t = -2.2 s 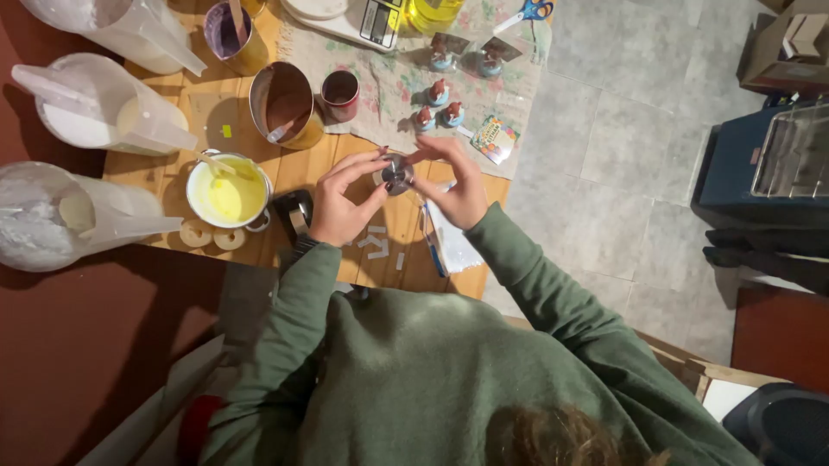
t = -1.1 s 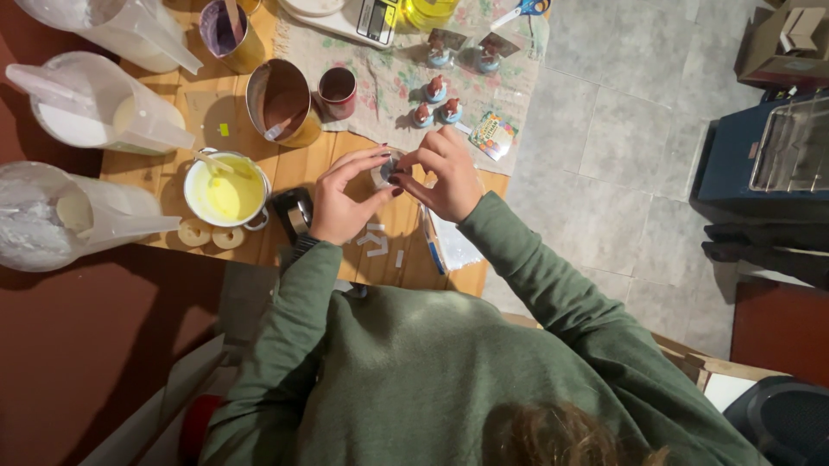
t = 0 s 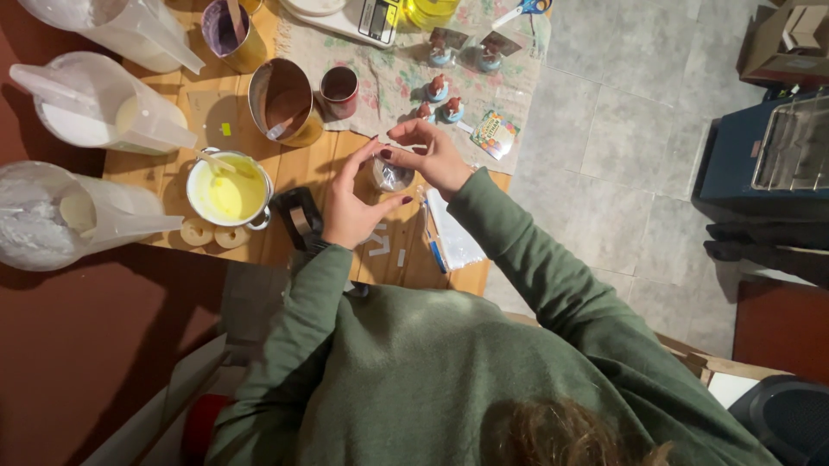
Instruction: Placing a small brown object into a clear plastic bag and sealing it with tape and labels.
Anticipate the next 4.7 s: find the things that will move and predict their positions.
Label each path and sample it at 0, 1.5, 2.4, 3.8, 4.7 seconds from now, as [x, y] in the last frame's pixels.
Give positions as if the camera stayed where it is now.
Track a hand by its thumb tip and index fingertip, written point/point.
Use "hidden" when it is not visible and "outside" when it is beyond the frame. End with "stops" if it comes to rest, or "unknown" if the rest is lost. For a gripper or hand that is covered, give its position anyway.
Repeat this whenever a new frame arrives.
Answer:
small white tape strip: hidden hidden [382, 222] [422, 320] [442, 229]
left hand: [401, 197]/[376, 139] [400, 188]/[382, 145] [403, 187]/[381, 133] [400, 322]/[405, 309] [437, 236]/[441, 221]
right hand: [391, 157]/[394, 136] [404, 184]/[422, 148] [381, 248]/[375, 232] [430, 319]/[432, 327] [453, 231]/[446, 228]

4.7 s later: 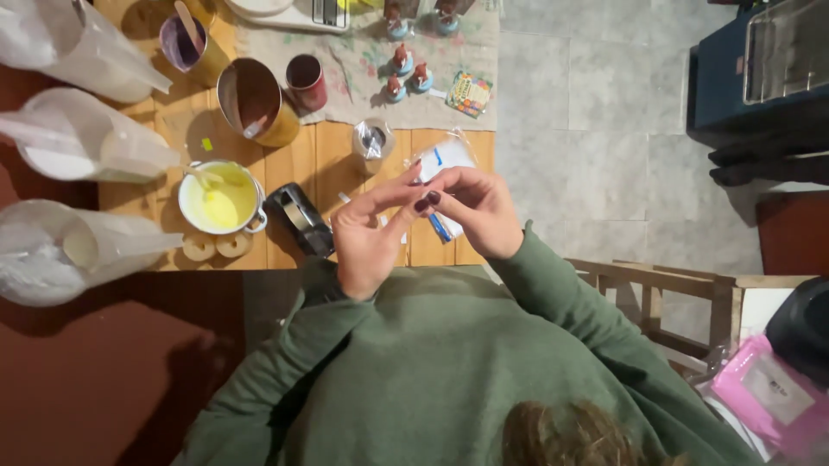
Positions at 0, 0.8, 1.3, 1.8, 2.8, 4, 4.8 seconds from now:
small white tape strip: [425, 194] [435, 296] [451, 323] [453, 333] [461, 349] stops
left hand: [420, 201]/[421, 186] [428, 300]/[412, 282] [444, 345]/[430, 329] [442, 350]/[425, 345] [444, 369]/[434, 360] stops
right hand: [436, 195]/[430, 194] [439, 297]/[509, 273] [450, 313]/[520, 297] [463, 326]/[497, 316] [467, 323]/[477, 334] stops

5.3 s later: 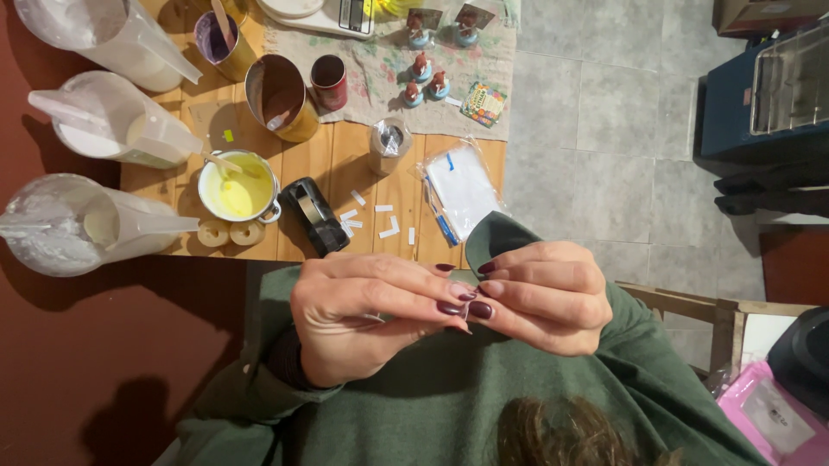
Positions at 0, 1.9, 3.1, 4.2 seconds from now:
small white tape strip: [466, 309] [467, 310] [438, 264] [415, 217]
left hand: [456, 323]/[441, 309] [456, 325]/[441, 312] [415, 268]/[409, 252] [406, 229]/[407, 213]
right hand: [475, 294]/[484, 298] [475, 299]/[482, 297] [444, 260]/[455, 259] [425, 217]/[423, 222]

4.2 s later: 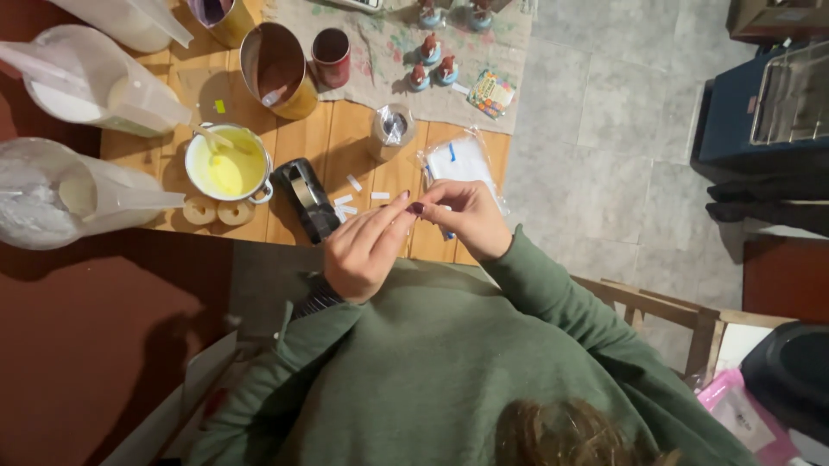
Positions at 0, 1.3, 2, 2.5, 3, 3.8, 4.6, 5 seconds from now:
small white tape strip: [413, 207] [398, 127] [394, 135] [393, 138] [397, 134] [395, 138] [399, 131] [396, 131]
left hand: [404, 221]/[407, 204] [412, 156]/[383, 114] [411, 155]/[387, 113] [412, 152]/[387, 114] [410, 156]/[386, 115] [415, 152]/[387, 115] [421, 154]/[385, 102] [385, 153]/[360, 127]
right hand: [423, 207]/[420, 211] [403, 128]/[407, 120] [397, 128]/[415, 124] [397, 137]/[425, 127] [400, 147]/[430, 152] [402, 132]/[435, 136] [407, 114]/[403, 115] [406, 119]/[403, 108]

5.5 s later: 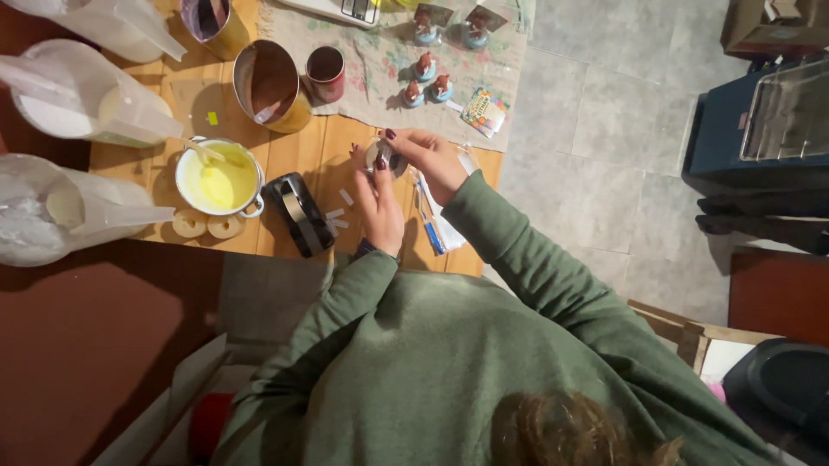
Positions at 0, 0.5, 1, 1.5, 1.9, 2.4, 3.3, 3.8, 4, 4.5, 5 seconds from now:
cardboard tube: [385, 158] [385, 158] [385, 158] [389, 155] [350, 134] [352, 108] stops
clear plastic bag: [385, 153] [386, 145] [386, 140] [355, 201] [329, 227] [420, 199] [454, 183] [433, 187] [411, 182] [421, 165] [414, 155]
small white tape strip: [383, 143] [383, 140] [386, 135] [350, 202] hidden hidden [459, 190] hidden hidden hidden [414, 150]
left hand: [381, 169]/[373, 152] [374, 155]/[361, 134] [363, 131]/[363, 113] [312, 193]/[321, 172] [320, 245]/[330, 232] [442, 259]/[449, 254] [424, 188]/[435, 171] [406, 180]/[408, 177] [409, 176]/[405, 178] [402, 168]/[409, 157] [396, 156]/[400, 142]
right hand: [393, 141]/[382, 137] [399, 134]/[388, 120] [436, 135]/[425, 140] [371, 180]/[377, 137] [356, 125]/[351, 102] [483, 169]/[448, 158] [478, 180]/[476, 172] [461, 189]/[463, 163] [440, 206]/[436, 183] [477, 124]/[477, 109] [460, 80]/[458, 74]

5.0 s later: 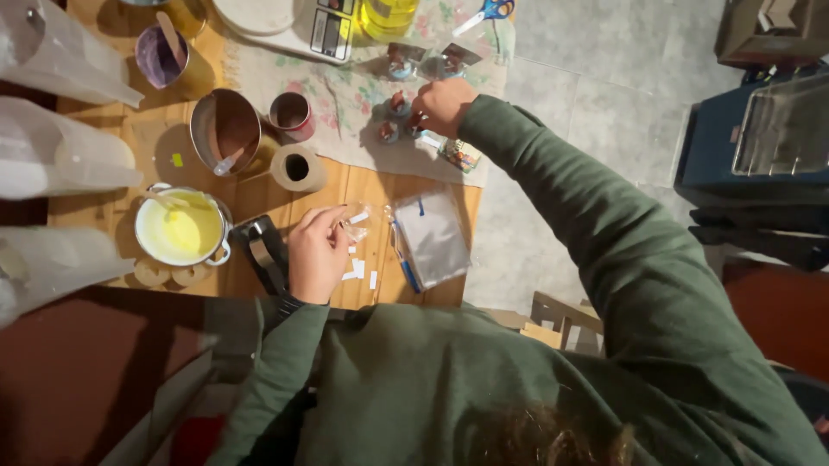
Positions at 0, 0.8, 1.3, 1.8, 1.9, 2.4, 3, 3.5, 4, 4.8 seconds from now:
clear plastic bag: [359, 223] [350, 235] [348, 237] [345, 241] [344, 240] [360, 236] [370, 230] [368, 223] [354, 240] [351, 248]
small brown figurine on blue base: [420, 122] [365, 212] [355, 230] [358, 224] [355, 223] [360, 232] [370, 228] [369, 221] [354, 239] [350, 247]
colorful printed card: [461, 153] [461, 153] [461, 153] [461, 153] [461, 153] [461, 153] [467, 146] [477, 131] [408, 286] [353, 251]
left hand: [340, 225]/[345, 209] [339, 237]/[342, 217] [341, 249]/[341, 222] [347, 249]/[345, 224] [348, 249]/[346, 223] [347, 245]/[349, 227] [355, 235]/[359, 217] [347, 239]/[348, 223] [375, 296]/[376, 290] [337, 234]/[334, 233]
right hand: [420, 127]/[418, 120] [374, 219]/[376, 206] [353, 239]/[361, 230] [363, 223]/[368, 218] [362, 219]/[368, 217] [385, 221]/[387, 214] [477, 156]/[489, 135] [485, 134]/[489, 132] [421, 286]/[423, 273] [381, 250]/[375, 250]

